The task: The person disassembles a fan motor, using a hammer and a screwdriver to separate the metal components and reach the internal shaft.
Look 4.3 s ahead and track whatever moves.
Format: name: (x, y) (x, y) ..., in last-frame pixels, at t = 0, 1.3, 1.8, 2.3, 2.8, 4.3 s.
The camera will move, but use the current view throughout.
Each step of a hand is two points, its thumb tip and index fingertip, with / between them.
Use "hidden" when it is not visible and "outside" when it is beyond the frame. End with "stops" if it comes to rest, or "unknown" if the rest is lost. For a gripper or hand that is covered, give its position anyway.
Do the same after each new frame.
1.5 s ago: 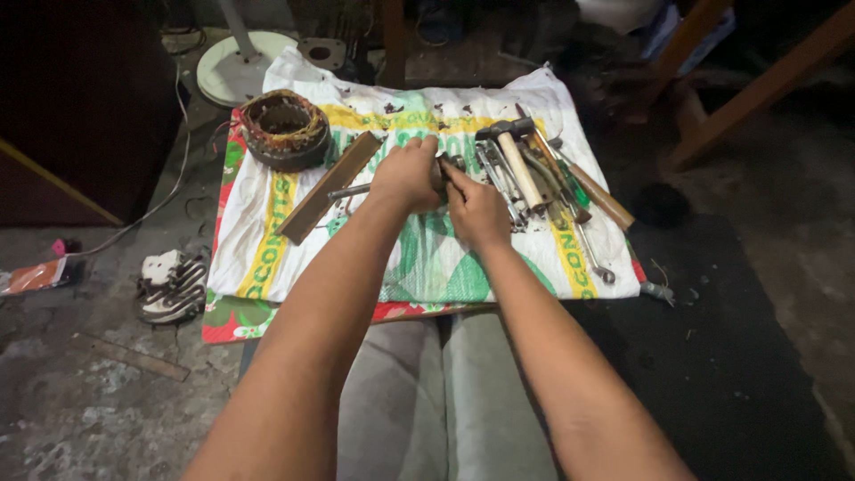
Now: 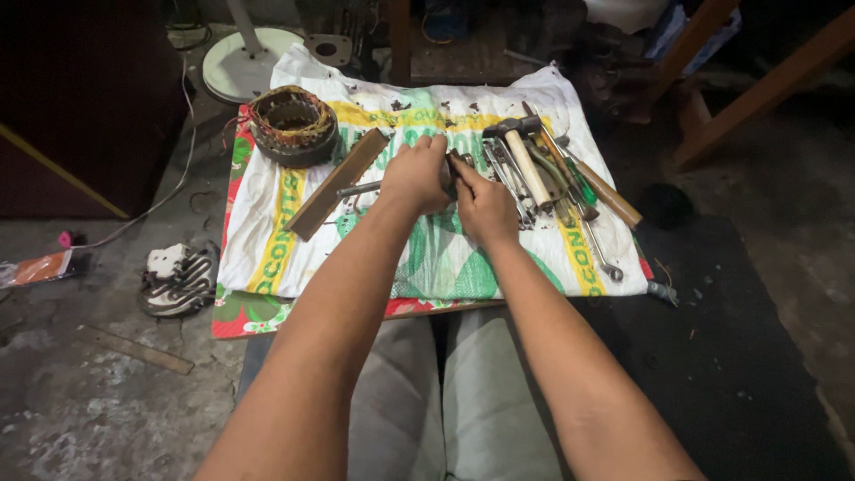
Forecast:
metal motor rotor with shaft: (440, 174) (440, 173) (437, 171) (438, 172) (440, 169) (427, 213)
small dark flat strip: (453, 162) (454, 161) (452, 165) (453, 163) (453, 159) (449, 205)
left hand: (440, 197)/(438, 151) (445, 193)/(447, 137) (442, 191)/(450, 147) (439, 185)/(449, 147) (440, 186)/(451, 141) (439, 379)/(442, 371)
right hand: (457, 178)/(451, 155) (457, 181)/(454, 160) (457, 183)/(453, 162) (457, 180)/(452, 160) (458, 178)/(454, 158) (457, 221)/(449, 196)

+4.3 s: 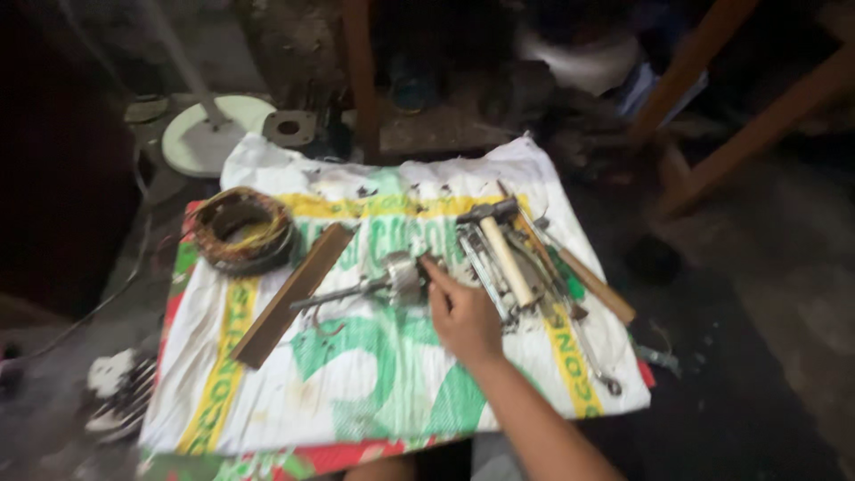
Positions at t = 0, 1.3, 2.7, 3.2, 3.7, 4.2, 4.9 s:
metal motor rotor with shaft: (402, 277) (402, 277) (423, 230) stops
black round motor housing cover: hidden (391, 155) (384, 178) stops
small dark flat strip: (425, 267) (437, 212) (439, 221) (437, 214) (428, 209) (446, 208) (447, 207)
left hand: (423, 445)/(426, 435) (378, 215)/(388, 191) (433, 250)/(420, 202) (435, 260)/(417, 207) (435, 260)/(417, 207) (434, 261)/(420, 205) (434, 268)/(422, 217)
right hand: (433, 284)/(424, 258) (445, 231)/(439, 210) (444, 235)/(433, 211) (447, 231)/(435, 208) (447, 233)/(438, 214) (452, 221)/(452, 205) (452, 222)/(450, 205)

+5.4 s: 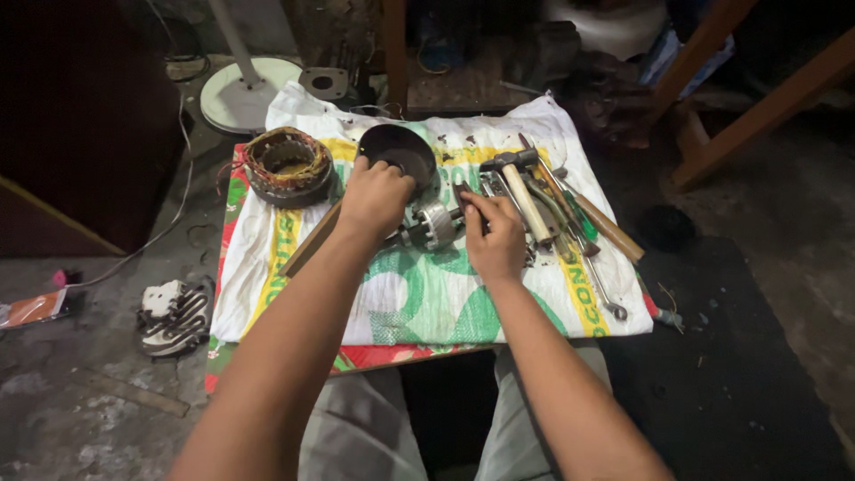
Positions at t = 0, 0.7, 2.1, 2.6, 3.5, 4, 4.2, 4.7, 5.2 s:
small dark flat strip: (462, 194) (476, 199) (471, 198) (490, 192) (483, 195) (481, 198) (490, 190) (483, 195) (484, 196)
left hand: (395, 194)/(400, 199) (443, 246)/(452, 206) (456, 247)/(452, 205) stops
right hand: (470, 209)/(467, 194) (477, 209)/(477, 197) (476, 207)/(475, 197) (491, 202)/(491, 195) (486, 205)/(485, 196) (485, 206)/(486, 198) (493, 203)/(494, 194) (488, 205)/(491, 196) (486, 205)/(486, 196)

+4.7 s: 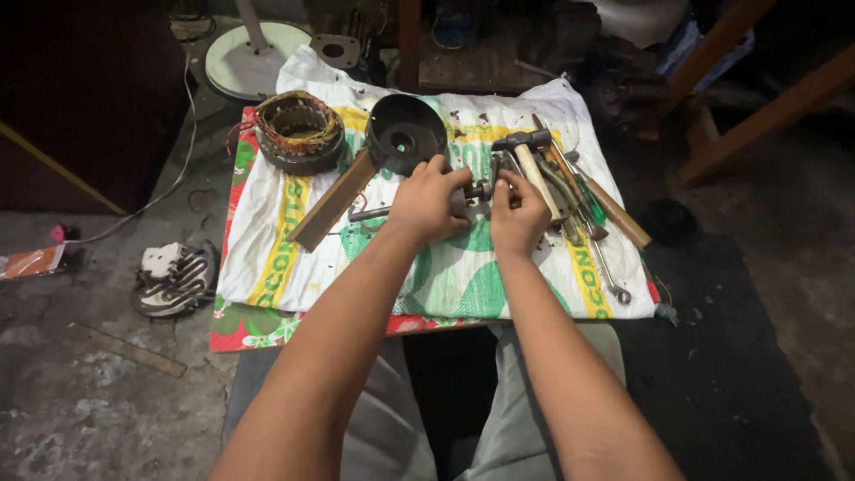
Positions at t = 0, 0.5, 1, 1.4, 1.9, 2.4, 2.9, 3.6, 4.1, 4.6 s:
small dark flat strip: (496, 171) (497, 172) (494, 171) (495, 169) (499, 171) (494, 177) (499, 190) (494, 176) (505, 189) (504, 192)
left hand: (461, 228)/(467, 183) (461, 227)/(466, 181) (464, 225)/(468, 179) (467, 227)/(470, 178) (463, 232)/(476, 176) (459, 236)/(477, 179) (456, 233)/(471, 182) (462, 229)/(477, 186) (461, 239)/(478, 192) (421, 259)/(424, 208)

